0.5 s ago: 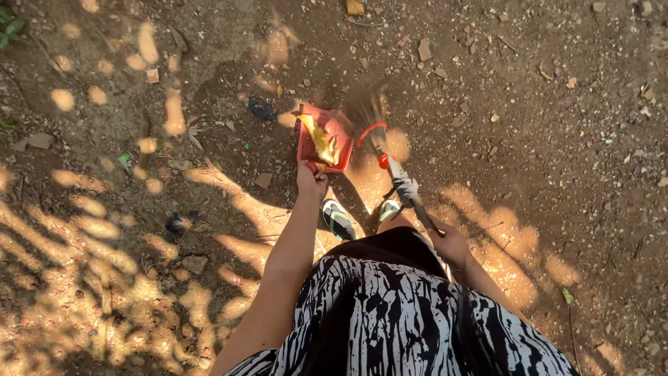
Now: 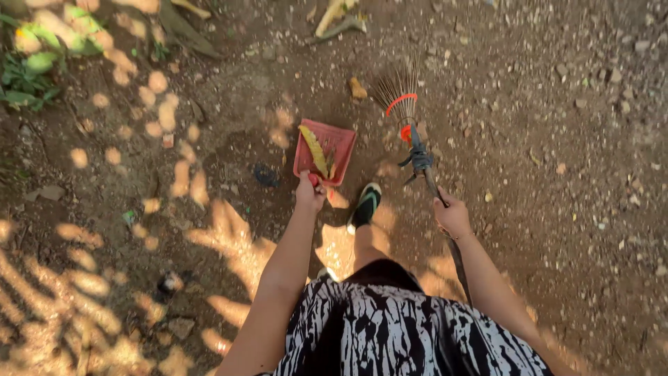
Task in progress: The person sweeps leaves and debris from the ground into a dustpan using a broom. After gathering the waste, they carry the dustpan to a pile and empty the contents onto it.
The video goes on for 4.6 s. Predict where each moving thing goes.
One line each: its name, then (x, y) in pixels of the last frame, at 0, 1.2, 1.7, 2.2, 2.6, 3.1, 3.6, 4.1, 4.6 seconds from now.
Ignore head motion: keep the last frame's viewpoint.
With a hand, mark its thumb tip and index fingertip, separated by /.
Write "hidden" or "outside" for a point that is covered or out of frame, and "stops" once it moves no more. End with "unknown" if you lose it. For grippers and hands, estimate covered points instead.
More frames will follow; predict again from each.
red dustpan: (324, 154) (315, 102) (308, 102) (338, 141) (345, 183) (315, 215) (282, 241) (297, 224) (332, 175)
stick broom with orange band: (417, 153) (409, 122) (384, 135) (423, 133) (410, 201) (369, 185) (354, 252) (385, 225) (423, 187)
long yellow leaf: (314, 150) (306, 98) (303, 99) (335, 141) (341, 182) (310, 216) (279, 243) (292, 227) (327, 176)
small orange-brown leaf: (357, 88) hidden (315, 105) (328, 120) hidden hidden hidden hidden hidden
left hand: (305, 167)/(311, 169) (309, 122)/(315, 129) (296, 115)/(304, 125) (319, 172)/(326, 179) (328, 200)/(338, 207) (296, 257)/(306, 260) (273, 263)/(281, 270) (291, 247)/(299, 251) (320, 198)/(327, 204)
right hand: (435, 197)/(438, 186) (420, 151)/(423, 143) (414, 180)/(414, 168) (441, 168)/(443, 158) (448, 239)/(446, 227) (402, 218)/(402, 205) (399, 282)/(393, 267) (413, 283)/(418, 284) (447, 241)/(449, 246)

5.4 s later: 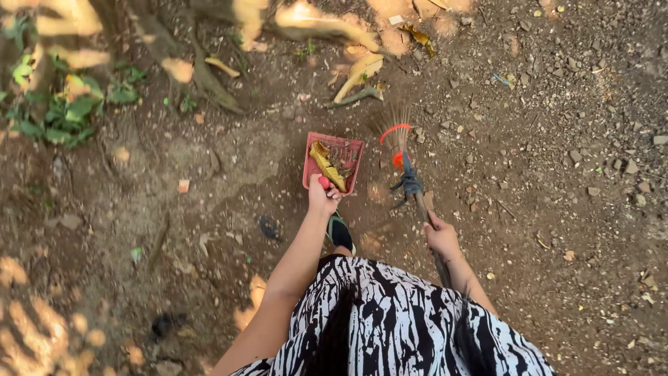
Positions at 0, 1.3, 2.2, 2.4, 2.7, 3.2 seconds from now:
red dustpan: (333, 164) (322, 58) (321, 87) (280, 85) (258, 70) (255, 66)
stick broom with orange band: (408, 178) (409, 47) (393, 70) (347, 64) (322, 43) (313, 75)
long yellow leaf: (327, 167) (318, 60) (316, 87) (276, 87) (255, 73) (254, 68)
left hand: (320, 172)/(327, 180) (308, 78)/(318, 81) (298, 105)/(305, 109) (266, 104)/(274, 109) (251, 85)/(257, 90) (244, 78)/(251, 82)
right hand: (424, 222)/(428, 210) (431, 71)/(430, 61) (407, 114)/(415, 104) (367, 105)/(372, 92) (341, 72)/(346, 61) (335, 100)/(340, 92)

